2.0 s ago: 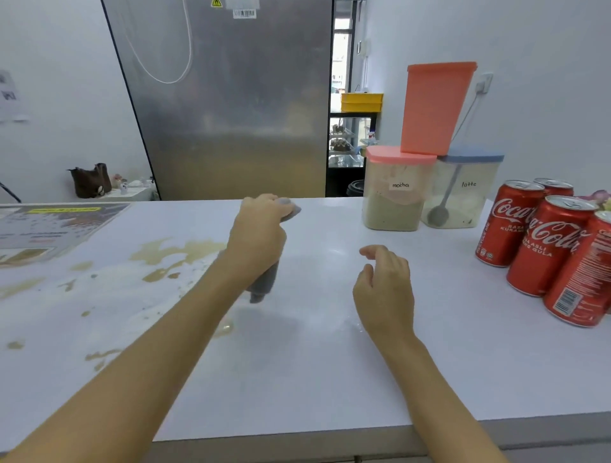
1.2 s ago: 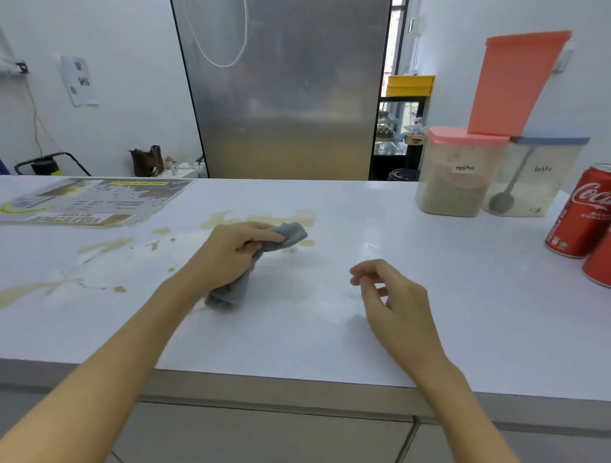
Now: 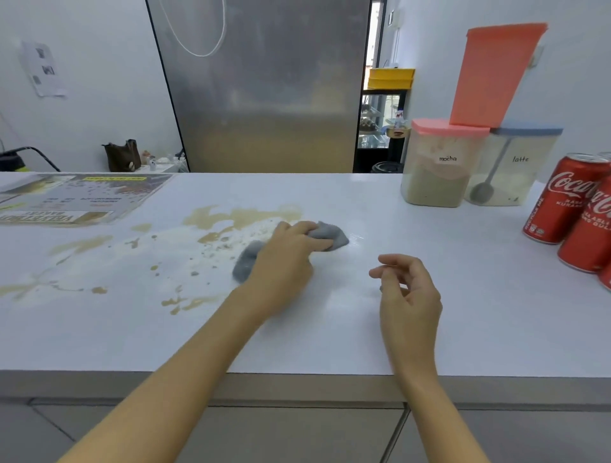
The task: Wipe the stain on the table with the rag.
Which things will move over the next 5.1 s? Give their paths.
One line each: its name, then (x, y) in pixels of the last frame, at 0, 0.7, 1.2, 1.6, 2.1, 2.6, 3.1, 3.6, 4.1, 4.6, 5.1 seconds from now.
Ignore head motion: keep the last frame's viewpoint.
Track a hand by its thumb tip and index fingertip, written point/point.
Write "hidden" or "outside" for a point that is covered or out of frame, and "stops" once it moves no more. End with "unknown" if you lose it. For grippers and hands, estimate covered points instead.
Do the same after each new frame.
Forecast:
gray rag: (286, 249) (275, 296) (252, 302) (254, 304) (279, 302) (261, 286) (317, 286) (284, 262) (211, 252) (203, 289) (194, 273)
left hand: (291, 251)/(332, 237) (263, 307)/(315, 303) (240, 324)/(289, 319) (277, 325)/(299, 321) (297, 309)/(320, 286) (277, 288)/(302, 273) (352, 281)/(383, 273) (298, 259)/(324, 245) (214, 243)/(235, 232) (217, 286)/(244, 282) (214, 281)/(235, 279)
right hand: (390, 269)/(377, 260) (376, 272)/(363, 266) (327, 281)/(317, 262) (315, 295)/(313, 260) (351, 275)/(346, 248) (352, 276)/(346, 252) (398, 271)/(396, 249) (386, 278)/(378, 258) (280, 279)/(267, 261) (283, 269)/(275, 252) (276, 274)/(268, 258)

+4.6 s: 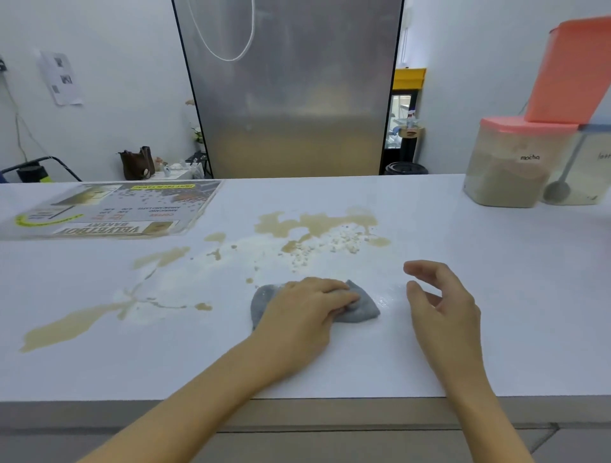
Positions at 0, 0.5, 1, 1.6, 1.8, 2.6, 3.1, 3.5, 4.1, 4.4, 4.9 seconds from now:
gray rag: (315, 303) (303, 285) (286, 283) (283, 262) (311, 311) (120, 255) (39, 330) (212, 286) (28, 332) (140, 312) (62, 296)
left hand: (334, 299)/(356, 294) (326, 294)/(347, 290) (310, 276)/(324, 273) (297, 222)/(305, 205) (346, 284)/(358, 263) (114, 214)/(119, 189) (33, 303)/(51, 302) (196, 262)/(215, 254) outside/(29, 284) (135, 287)/(138, 279) (28, 271)/(57, 239)
right hand: (413, 280)/(403, 261) (404, 285)/(395, 268) (394, 290)/(384, 275) (398, 291)/(390, 275) (398, 288)/(391, 271) (289, 285)/(275, 270) (239, 291)/(224, 280) (250, 291)/(234, 281) (224, 293)/(208, 283) (235, 292)/(219, 283) (235, 297)/(218, 287)

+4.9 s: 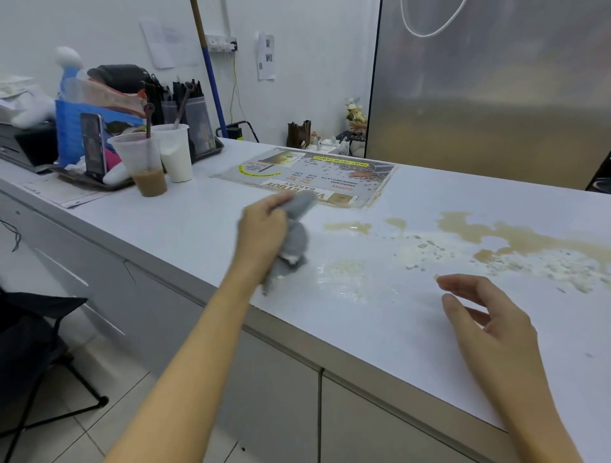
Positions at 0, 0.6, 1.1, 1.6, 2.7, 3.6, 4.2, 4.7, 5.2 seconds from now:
gray rag: (289, 241) (367, 262) (294, 265) (326, 266) (368, 305) (365, 314) (350, 293) (324, 262) (308, 278)
left hand: (277, 214)/(295, 193) (368, 243)/(371, 238) (304, 244)/(314, 219) (354, 244)/(353, 234) (403, 294)/(410, 280) (392, 290)/(401, 281) (380, 271)/(390, 263) (330, 220)/(336, 209) (315, 249)/(316, 250)
right hand: (445, 296)/(435, 281) (458, 305)/(448, 293) (459, 307)/(449, 293) (449, 306)/(439, 294) (457, 315)/(446, 302) (465, 317)/(453, 307) (465, 320)/(451, 310) (455, 317)/(446, 311) (463, 318)/(457, 307)

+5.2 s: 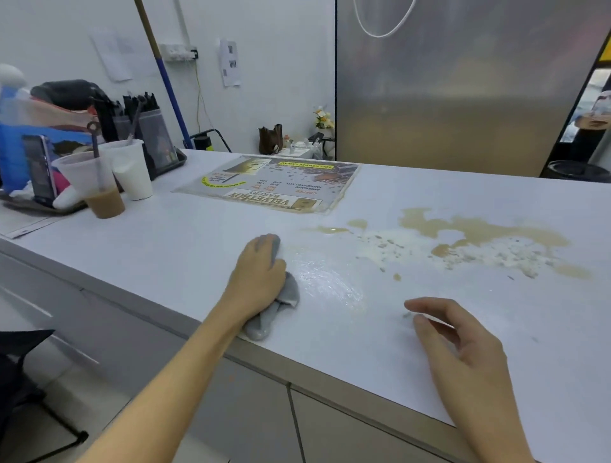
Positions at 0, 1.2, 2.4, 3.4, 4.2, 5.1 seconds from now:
gray rag: (271, 289) (413, 263) (252, 259) (329, 262) (285, 279) (165, 260)
left hand: (275, 259)/(278, 260) (393, 222)/(386, 203) (245, 233)/(253, 230) (324, 245)/(332, 238) (289, 260)/(295, 245) (152, 240)/(170, 241)
right hand: (415, 317)/(406, 307) (456, 320)/(444, 309) (394, 300)/(382, 289) (397, 300)/(383, 291) (394, 308)/(379, 302) (362, 293)/(347, 291)

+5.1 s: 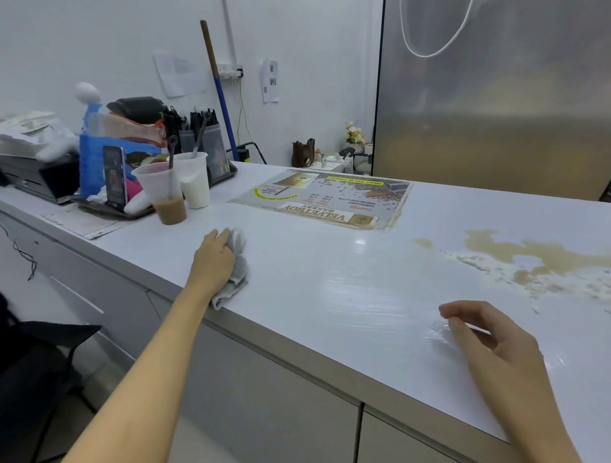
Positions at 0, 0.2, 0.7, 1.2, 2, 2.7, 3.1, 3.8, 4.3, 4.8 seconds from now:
gray rag: (232, 269) (252, 272) (433, 286) (306, 251) (379, 247) (380, 266) (388, 296) (412, 277) (420, 312) (430, 312)
left hand: (222, 249)/(237, 251) (255, 251)/(251, 258) (433, 263)/(452, 256) (307, 233)/(303, 232) (384, 221)/(393, 213) (402, 234)/(401, 213) (427, 285)/(438, 272) (445, 259)/(454, 250) (459, 295)/(475, 286) (475, 287)/(487, 275)
right hand: (451, 319)/(439, 315) (454, 317)/(444, 303) (481, 333)/(465, 329) (482, 304)/(465, 293) (544, 316)/(526, 304) (541, 317)/(525, 306) (522, 318)/(508, 308) (522, 321)/(508, 313) (525, 330)/(511, 323) (526, 332)/(510, 325)

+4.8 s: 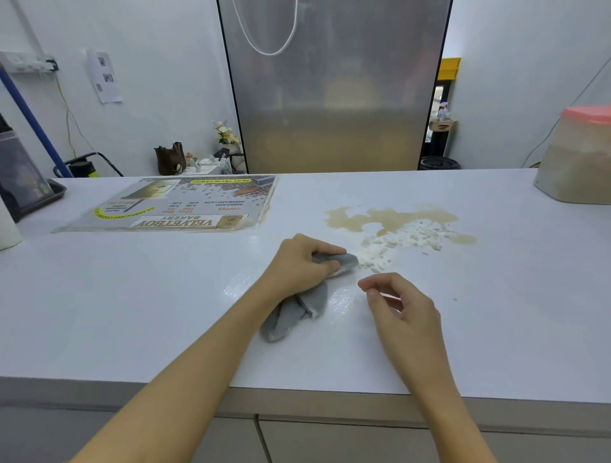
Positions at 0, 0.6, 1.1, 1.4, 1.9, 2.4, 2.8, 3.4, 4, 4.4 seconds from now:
gray rag: (304, 296) (331, 313) (306, 220) (276, 258) (306, 239) (334, 276) (258, 270) (294, 273) (330, 235) (295, 237)
left hand: (333, 261)/(341, 248) (325, 277)/(311, 253) (312, 179)/(298, 174) (269, 236)/(270, 234) (315, 213)/(316, 195) (338, 249)/(346, 249) (257, 236)/(267, 231) (293, 230)/(302, 227) (322, 202)/(330, 195) (298, 216)/(299, 215)
right hand: (369, 290)/(356, 289) (415, 276)/(403, 268) (410, 276)/(396, 269) (385, 275)/(373, 270) (398, 261)/(385, 257) (394, 257)/(381, 255) (398, 252)/(386, 246) (400, 260)/(388, 256) (402, 254)/(386, 251) (419, 220)/(404, 219)

